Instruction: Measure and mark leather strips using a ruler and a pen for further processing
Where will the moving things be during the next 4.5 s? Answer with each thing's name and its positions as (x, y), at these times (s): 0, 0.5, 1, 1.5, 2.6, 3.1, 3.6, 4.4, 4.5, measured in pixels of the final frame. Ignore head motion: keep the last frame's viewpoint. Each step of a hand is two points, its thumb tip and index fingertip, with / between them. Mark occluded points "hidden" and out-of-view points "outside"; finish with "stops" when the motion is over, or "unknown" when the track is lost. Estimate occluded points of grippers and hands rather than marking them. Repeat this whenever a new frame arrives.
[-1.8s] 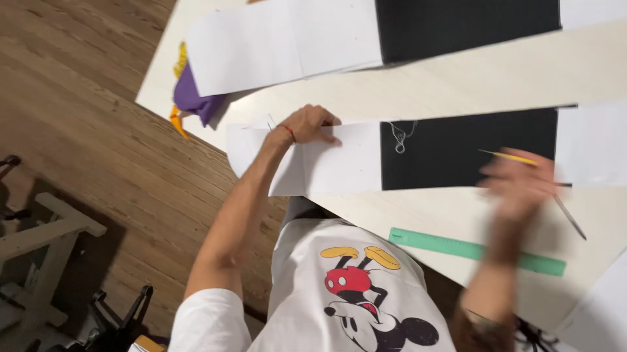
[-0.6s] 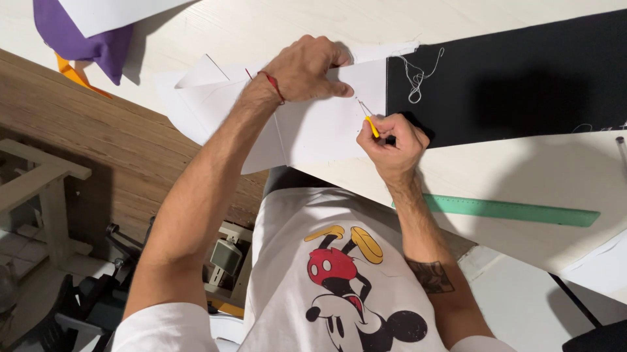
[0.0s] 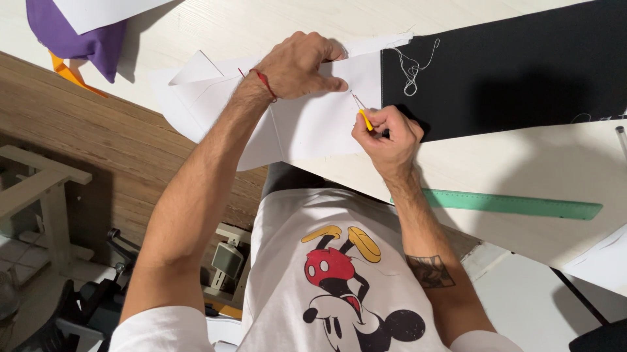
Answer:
yellow seam ripper: (363, 114) (359, 112) (358, 111) (357, 108) (349, 106) (352, 103) (381, 114) (380, 93) (381, 93)
black and white fabric strip: (507, 76) (512, 76) (515, 75) (517, 74) (480, 92) (477, 97) (486, 92) stops
left hand: (346, 90)/(329, 80) (345, 100)/(344, 60) (344, 101)/(347, 61) (345, 102)/(347, 65) (351, 95)/(357, 81) (344, 94)/(350, 83) (347, 95)/(353, 79) (352, 92)/(360, 78) (351, 92)/(360, 79)
right hand: (360, 112)/(372, 124) (357, 118)/(360, 113) (356, 117)/(361, 113) (354, 114)/(361, 111) (339, 108)/(323, 128) (342, 105)/(325, 125) (378, 108)/(379, 105) (376, 90)/(378, 88) (376, 90)/(379, 87)

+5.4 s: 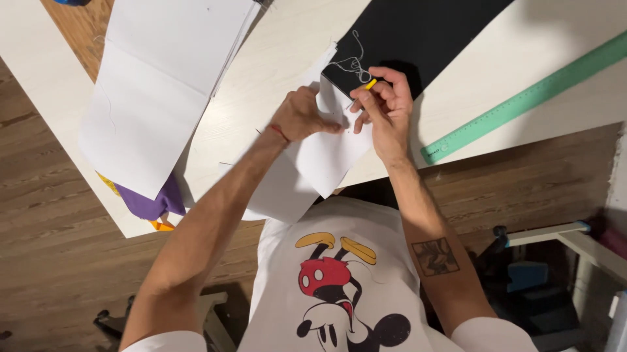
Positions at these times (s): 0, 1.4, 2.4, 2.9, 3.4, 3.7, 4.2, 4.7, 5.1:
yellow seam ripper: (367, 88) (368, 158) (374, 154) (371, 161) (370, 164) (370, 165) (366, 164) (358, 151) (354, 149)
black and white fabric strip: (421, 29) (392, 62) (397, 60) (402, 62) (400, 63) (398, 64) stops
left hand: (344, 130)/(336, 103) (334, 135)/(321, 123) (344, 143)/(333, 124) (339, 146)/(332, 123) (344, 146)/(337, 123) (345, 147)/(339, 122) (347, 147)/(338, 122) (342, 152)/(334, 122) (346, 151)/(339, 120)
right hand: (364, 89)/(372, 73) (355, 153)/(364, 152) (360, 152)/(364, 150) (358, 159)/(365, 157) (358, 159)/(367, 161) (357, 158)/(366, 161) (354, 158)/(363, 159) (359, 157)/(360, 149) (354, 154)/(355, 148)

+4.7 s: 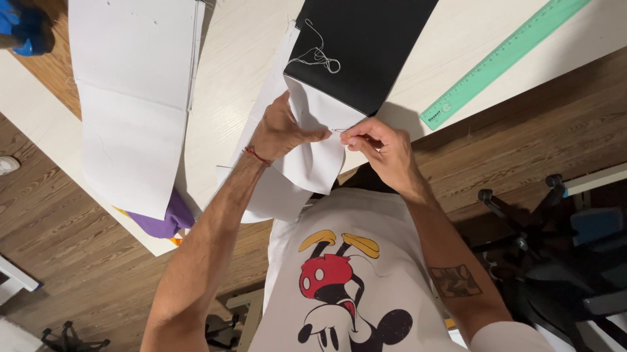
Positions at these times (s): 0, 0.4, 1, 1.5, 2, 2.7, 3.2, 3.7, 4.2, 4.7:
yellow seam ripper: (345, 133) (340, 132) (339, 133) (337, 137) (332, 139) (332, 137) (332, 134) (335, 135) (355, 128) (353, 126)
right hand: (348, 139)/(347, 131) (342, 137)/(342, 131) (341, 135)/(341, 130) (333, 147)/(333, 155) (326, 146)/(326, 151) (326, 142)/(325, 149) (327, 140)/(326, 148) (334, 140)/(333, 141) (354, 131)/(349, 124) (347, 129)/(344, 123)

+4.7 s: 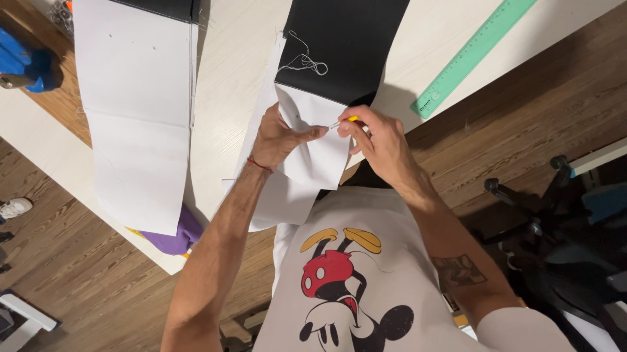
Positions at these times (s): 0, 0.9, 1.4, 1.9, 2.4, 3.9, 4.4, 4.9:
yellow seam ripper: (348, 120) (343, 115) (341, 116) (339, 115) (369, 85) hidden hidden outside
black and white fabric strip: (344, 26) (345, 31) (346, 34) (345, 33) (349, 6) outside outside outside
left hand: (330, 136)/(319, 111) (332, 136)/(320, 110) (327, 133)/(317, 110) (327, 130)/(318, 108) (286, 144)/(272, 121) (234, 247)/(231, 248) (113, 162)/(100, 178) (284, 140)/(243, 136)
right hand: (342, 123)/(339, 119) (338, 119)/(334, 115) (336, 119)/(331, 117) (333, 119)/(328, 117) (362, 86)/(354, 94) outside unknown

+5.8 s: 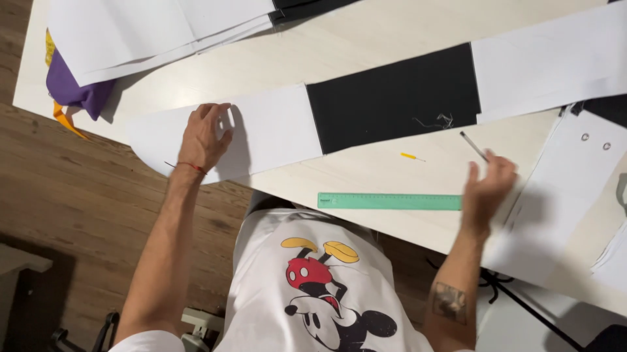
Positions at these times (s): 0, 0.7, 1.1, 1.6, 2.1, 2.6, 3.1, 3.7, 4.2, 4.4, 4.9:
yellow seam ripper: (411, 156) (411, 156) (491, 85) (383, 53) (374, 38) stops
green ruler: (400, 201) (396, 206) (383, 118) (385, 109) (395, 110) (399, 108) (401, 106) (388, 109) (390, 108) (387, 114) (326, 160)
ballpoint pen: (476, 149) (421, 145) (528, 63) (397, 46) (367, 107) (368, 110) (384, 69) (343, 124) (344, 127) (386, 100) (339, 183)
left hand: (228, 130)/(229, 106) (323, 215)/(327, 206) (289, 155)/(298, 145) (325, 146)/(317, 123) (325, 144)/(321, 127) (326, 145)/(322, 127) (326, 146)/(322, 128) (321, 143)/(319, 130) (322, 142)/(319, 132) (324, 146)/(321, 131) (273, 145)/(275, 126)
right hand: (473, 163)/(489, 150) (413, 161)/(421, 157) (499, 91)/(511, 90) (387, 54)/(393, 53) (340, 108)/(359, 101) (340, 109)/(362, 105) (351, 85)/(346, 97) (303, 122)/(307, 116) (304, 124)/(309, 119) (338, 83)/(337, 81) (323, 170)/(332, 149)

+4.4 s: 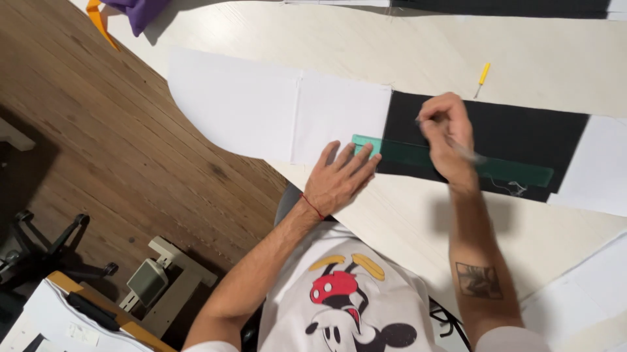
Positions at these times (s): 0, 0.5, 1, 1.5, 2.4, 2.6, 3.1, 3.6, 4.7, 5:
green ruler: (451, 160) (367, 182) (338, 179) (337, 183) (334, 184) (332, 185) (332, 185) (333, 185) (334, 184) (337, 182)
ballpoint pen: (455, 144) (369, 206) (326, 207) (318, 205) (316, 204) (314, 204) (312, 206) (312, 205) (312, 208) (369, 223)
left hand: (376, 174)/(378, 157) (322, 152)/(331, 130) (310, 133)/(337, 120) (314, 130)/(342, 113) stops
right hand: (423, 116)/(424, 114) (361, 194)/(379, 177) (325, 185)/(346, 191) (325, 184)/(344, 194) (323, 184)/(339, 194) (320, 182)/(337, 193) (320, 183)/(335, 194) (320, 182)/(336, 194) (328, 195)/(339, 197) (374, 194)/(366, 185)

